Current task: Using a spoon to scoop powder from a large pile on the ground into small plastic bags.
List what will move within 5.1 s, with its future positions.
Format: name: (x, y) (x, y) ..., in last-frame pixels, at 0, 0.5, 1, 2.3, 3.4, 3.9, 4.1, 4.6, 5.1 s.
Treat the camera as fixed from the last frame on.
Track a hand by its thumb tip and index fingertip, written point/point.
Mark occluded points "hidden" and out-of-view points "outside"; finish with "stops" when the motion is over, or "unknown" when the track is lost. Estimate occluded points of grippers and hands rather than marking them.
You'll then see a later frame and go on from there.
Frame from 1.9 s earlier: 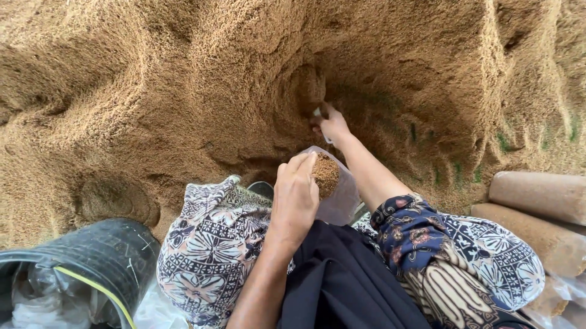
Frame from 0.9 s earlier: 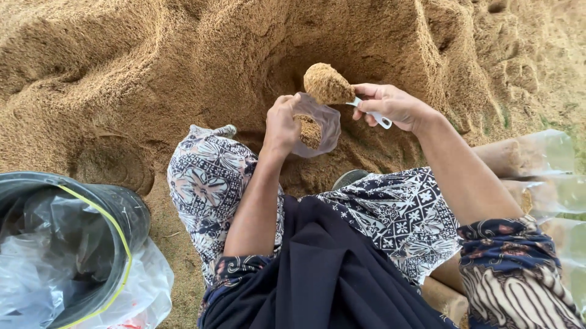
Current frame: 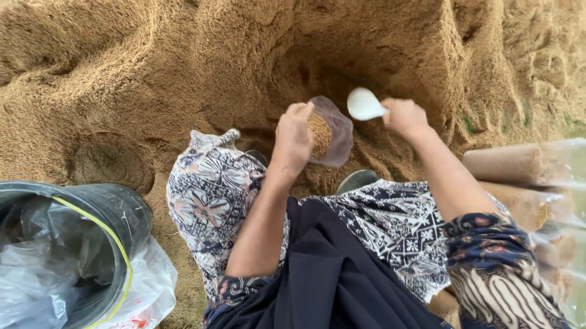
white plastic spoon: (374, 109) (319, 105) (306, 81) (341, 112) (324, 70) (309, 87) (325, 82) (362, 115) (338, 124)
small clear plastic bag of powder: (326, 133) (324, 122) (326, 123) (326, 133) (325, 117) (329, 132) (328, 136) (328, 136) (326, 140)
left hand: (300, 130)/(312, 104) (310, 125)/(320, 100) (311, 124)/(321, 99) (303, 122)/(310, 99) (313, 119)/(321, 92) (307, 125)/(319, 100) (304, 127)/(316, 103) (304, 123)/(317, 105) (301, 123)/(310, 103)
right hand: (384, 116)/(381, 110) (327, 107)/(324, 102) (309, 91)/(307, 89) (367, 120)/(352, 110) (323, 80)/(331, 68) (313, 92)/(309, 78) (334, 90)/(328, 74) (379, 125)/(361, 101) (372, 131)/(350, 121)

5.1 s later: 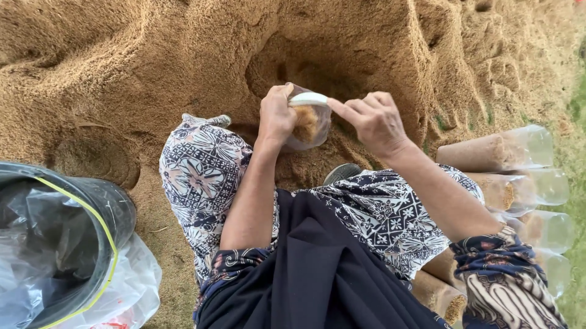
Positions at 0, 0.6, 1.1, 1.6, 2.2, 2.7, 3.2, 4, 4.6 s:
white plastic spoon: (320, 100) (341, 108) (286, 92) (300, 70) (354, 102) (338, 87) (327, 95) (342, 104) (320, 115)
small clear plastic bag of powder: (309, 123) (312, 122) (297, 104) (305, 113) (307, 123) (307, 121) (314, 122) (322, 121) (320, 125)
left hand: (285, 106)/(294, 87) (292, 110)/(306, 95) (299, 104)/(306, 83) (291, 107)/(304, 98) (284, 105)/(300, 90) (290, 105)/(298, 90) (293, 111)/(310, 95) (314, 114)/(297, 104) (305, 104)/(304, 106)
right hand: (352, 106)/(331, 97) (353, 112)/(347, 107) (287, 92)/(287, 92) (305, 75)/(301, 65) (366, 107)/(354, 97) (366, 93)/(358, 89) (335, 111)/(335, 93) (351, 124)/(349, 111) (338, 126)/(334, 126)

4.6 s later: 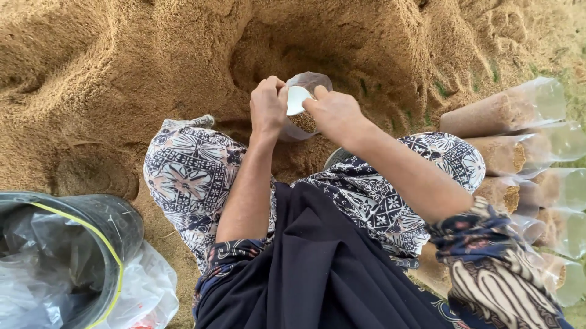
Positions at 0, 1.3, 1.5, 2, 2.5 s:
small clear plastic bag of powder: (303, 110) (300, 108) (299, 102) (302, 96) (304, 95)
left hand: (284, 90)/(284, 92) (291, 97)/(271, 99) (288, 113)/(282, 121) stops
right hand: (320, 108)/(317, 108) (326, 102)/(310, 81) (311, 102)/(314, 97) (307, 113)/(307, 115) (305, 113)/(307, 113)

